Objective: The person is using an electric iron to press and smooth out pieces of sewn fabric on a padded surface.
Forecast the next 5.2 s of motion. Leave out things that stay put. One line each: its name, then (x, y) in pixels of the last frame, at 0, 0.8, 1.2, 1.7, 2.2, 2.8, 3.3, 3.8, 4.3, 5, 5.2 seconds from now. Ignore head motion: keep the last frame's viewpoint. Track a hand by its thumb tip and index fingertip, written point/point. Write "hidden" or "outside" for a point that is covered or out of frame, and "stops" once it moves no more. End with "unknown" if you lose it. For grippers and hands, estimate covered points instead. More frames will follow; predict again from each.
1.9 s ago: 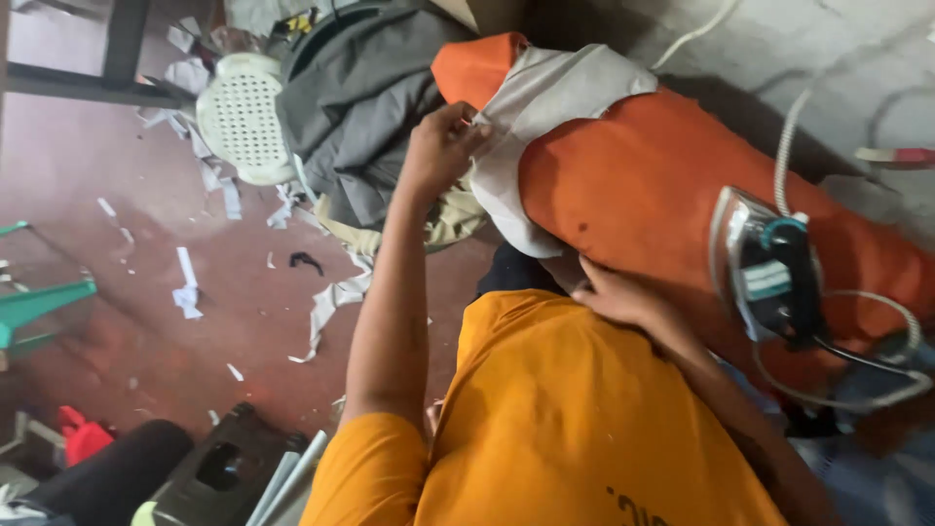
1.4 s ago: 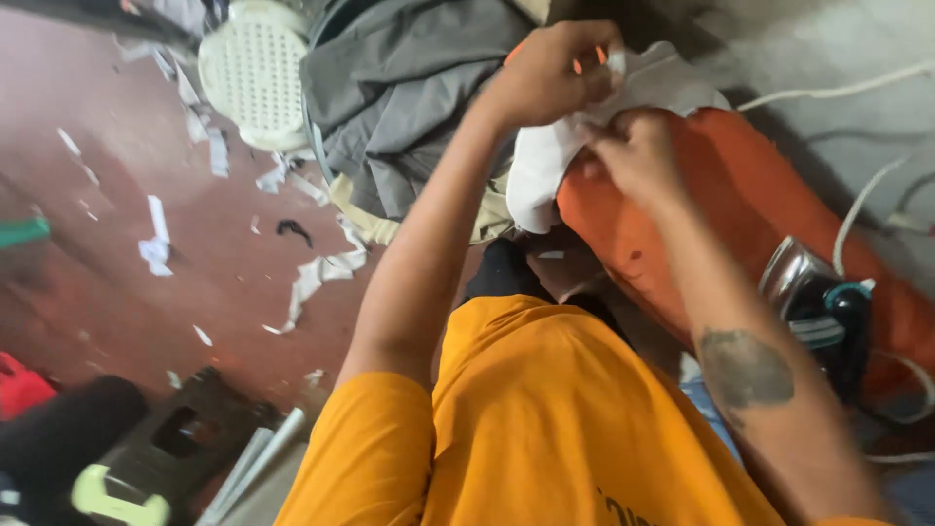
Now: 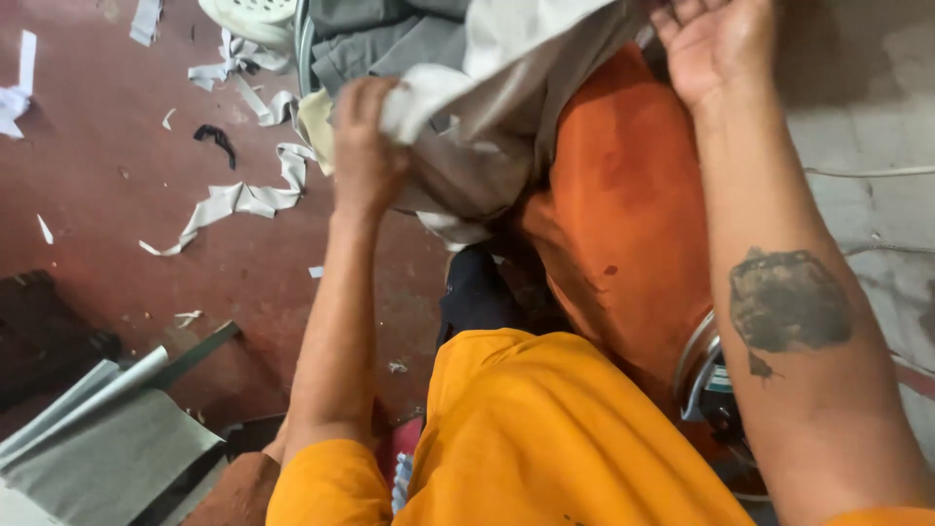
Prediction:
light gray sewn fabric piece: (489, 110) (562, 141) (600, 162) (605, 124) (595, 101) (643, 89) (609, 136) (611, 190) (639, 158) (647, 149) (658, 151)
left hand: (384, 144)/(401, 90) (595, 285)/(596, 261) (636, 289)/(643, 259) (598, 97)/(572, 43) (639, 2)/outside (707, 113)/(719, 83) (549, 175)/(534, 165) (601, 318)/(581, 318) (559, 187)/(543, 187) (644, 283)/(646, 214) (645, 237)/(671, 199)

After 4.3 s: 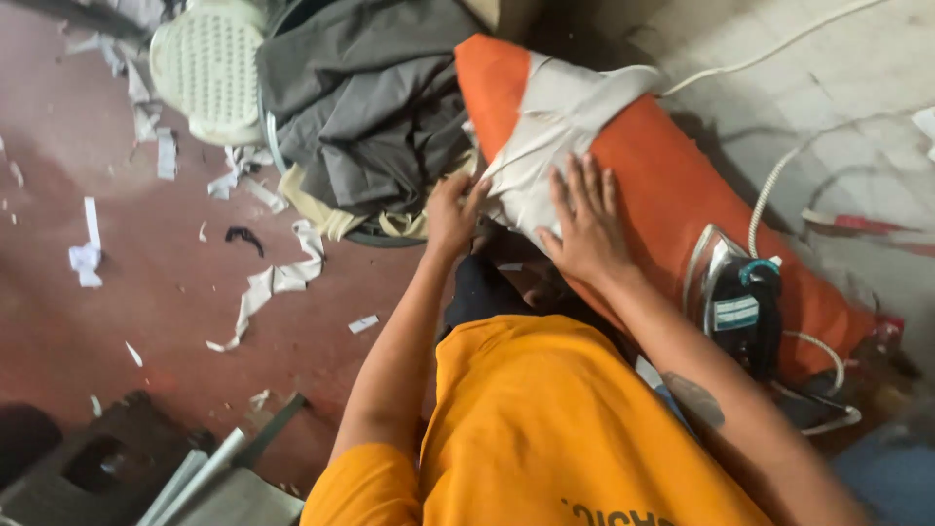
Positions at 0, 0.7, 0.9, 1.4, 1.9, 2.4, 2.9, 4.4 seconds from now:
light gray sewn fabric piece: (552, 131) (548, 123) (554, 120) (558, 100) (556, 107) (550, 137) stops
red spray bottle with black nozzle: hidden hidden hidden hidden hidden (731, 494) (665, 311) (629, 291)
left hand: (491, 181)/(479, 186) (592, 243)/(571, 180) (576, 200)/(584, 158) (572, 178)/(588, 124) (578, 184)/(581, 131) (538, 163)/(535, 117) (526, 150)/(522, 104) (519, 167)/(513, 81)

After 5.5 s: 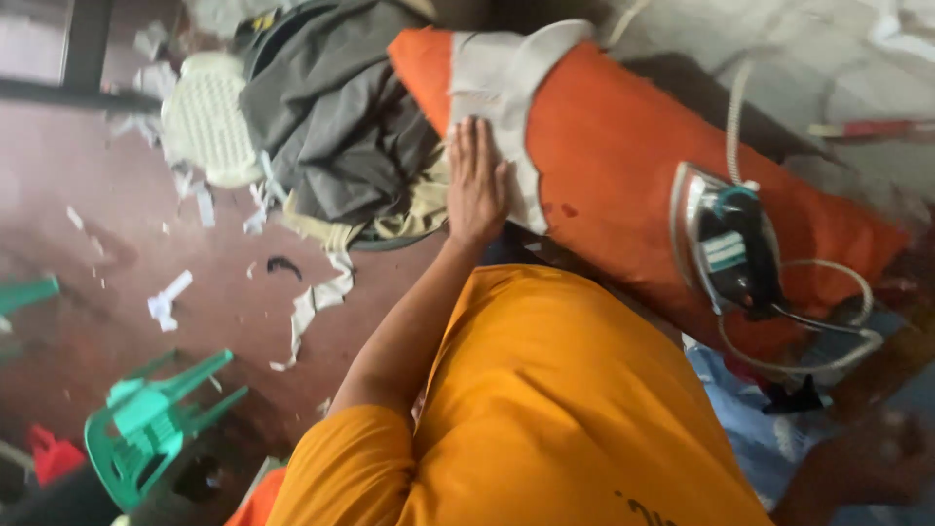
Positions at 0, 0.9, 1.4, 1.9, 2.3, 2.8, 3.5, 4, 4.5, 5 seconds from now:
black and teal electric iron: (730, 245) (528, 120) (505, 103) (520, 105) (509, 97) (565, 116) (474, 92) (563, 106) (550, 220) (552, 178)
light gray sewn fabric piece: (497, 110) (497, 110) (497, 110) (497, 110) (497, 110) (497, 110) (497, 110) (506, 103) (502, 73) (513, 97)
left hand: (504, 163)/(481, 124) (513, 175)/(471, 137) (433, 139)/(424, 109) (459, 131)/(455, 41) (453, 131)/(451, 32) (460, 132)/(436, 18) (442, 134)/(399, 38) (454, 138)/(437, 123) (484, 119)/(493, 77) (519, 105)/(534, 58)
right hand: (872, 400)/(893, 408) (520, 126)/(553, 113) (485, 121)/(524, 103) (504, 125)/(541, 106) (495, 115)/(527, 89) (557, 108)/(585, 103) (454, 104)/(482, 86) (546, 97)/(579, 104) (524, 232)/(562, 231) (531, 180)/(561, 189)

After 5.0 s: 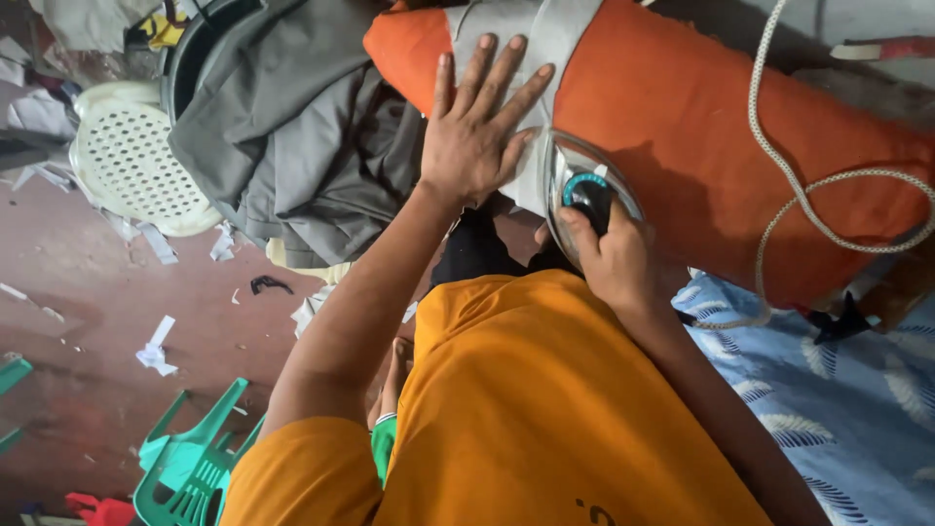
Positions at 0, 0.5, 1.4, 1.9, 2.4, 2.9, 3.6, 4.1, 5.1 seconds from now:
black and teal electric iron: (587, 200) (620, 240) (562, 206) (792, 301) (909, 331) (722, 241) (781, 205) stops
light gray sewn fabric piece: (519, 80) (519, 80) (519, 80) (501, 119) (501, 99) (489, 111) (447, 150) (295, 146) (402, 269)
left hand: (540, 130)/(549, 68) (525, 144)/(535, 83) (469, 166)/(440, 111) (444, 167)/(426, 148) (554, 154)/(529, 118) (479, 176)/(448, 168) (332, 99)/(350, 112) (130, 186)/(152, 140) (314, 316)/(287, 254)
right hand: (569, 214)/(595, 206) (606, 256)/(628, 242) (540, 223)/(559, 211) (800, 319)/(814, 340) (932, 322)/(914, 341) (740, 250)/(742, 241) (721, 198)/(715, 188) (374, 52)/(367, 59) (409, 377)/(361, 392)

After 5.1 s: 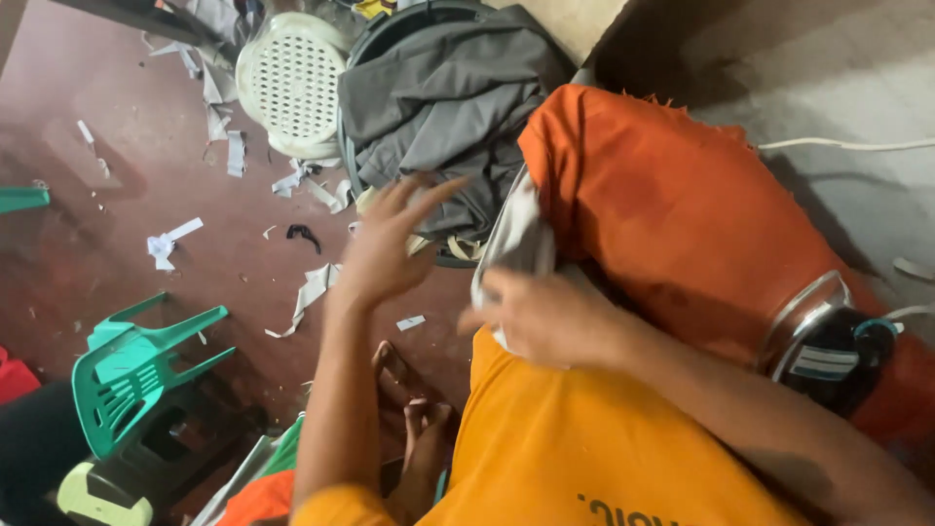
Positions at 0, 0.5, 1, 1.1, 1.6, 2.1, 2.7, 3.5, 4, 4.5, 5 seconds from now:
light gray sewn fabric piece: (519, 256) (529, 275) (531, 240) (531, 246) (554, 263) (553, 243) (543, 190) (562, 199) (541, 175) (554, 190) (555, 188)
left hand: (442, 255)/(461, 194) (354, 212)/(353, 219) (590, 359)/(604, 284) (609, 363)/(616, 340) (509, 257)/(500, 226) (483, 299)/(487, 263) (563, 153)/(584, 76) (666, 158)/(700, 114) (627, 257)/(620, 246) (686, 216)/(703, 151) (709, 235)/(719, 164)
right hand: (508, 335)/(458, 330) (675, 345)/(613, 277) (688, 311)/(699, 293) (679, 325)/(691, 308) (656, 372)/(649, 323) (654, 392)/(637, 378) (712, 301)/(720, 285) (647, 296)/(658, 256) (634, 294)/(644, 248) (726, 469)/(711, 480) (724, 455)/(771, 448)

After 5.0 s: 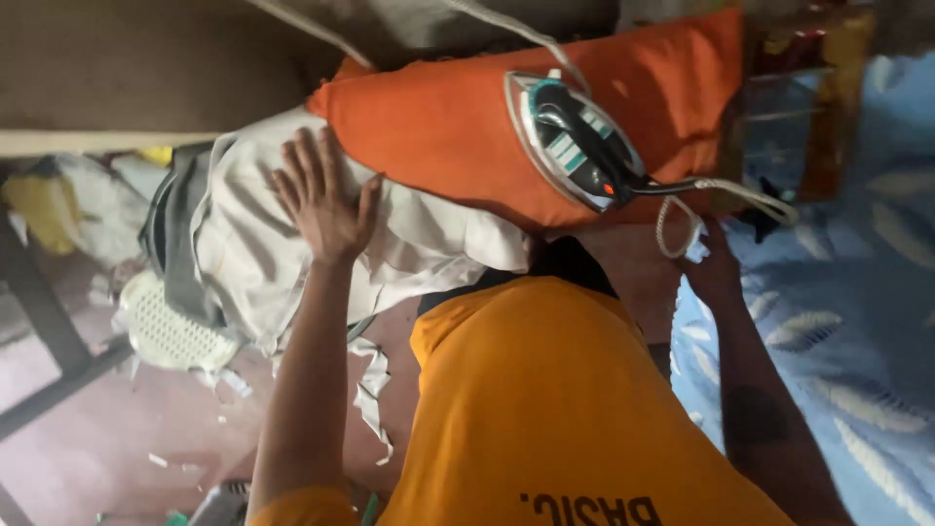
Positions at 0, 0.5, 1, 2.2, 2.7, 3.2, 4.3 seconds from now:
black and teal electric iron: (576, 143) (576, 143) (576, 143) (576, 143) (576, 143) (576, 143) (321, 163)
red spray bottle with black nozzle: hidden (747, 217) (819, 316) (521, 231) (781, 222) hidden hidden
left hand: (377, 178)/(321, 132) (380, 183)/(300, 146) (382, 194)/(311, 153) (378, 206)/(315, 155) (368, 202)/(344, 158) (385, 207)/(313, 161) (383, 204)/(298, 171)
right hand: (674, 257)/(705, 211) (794, 212)/(806, 216) (791, 242)/(777, 241) (516, 182)/(472, 184) (811, 187)/(809, 180) (826, 189)/(834, 185) (296, 157)/(299, 126)

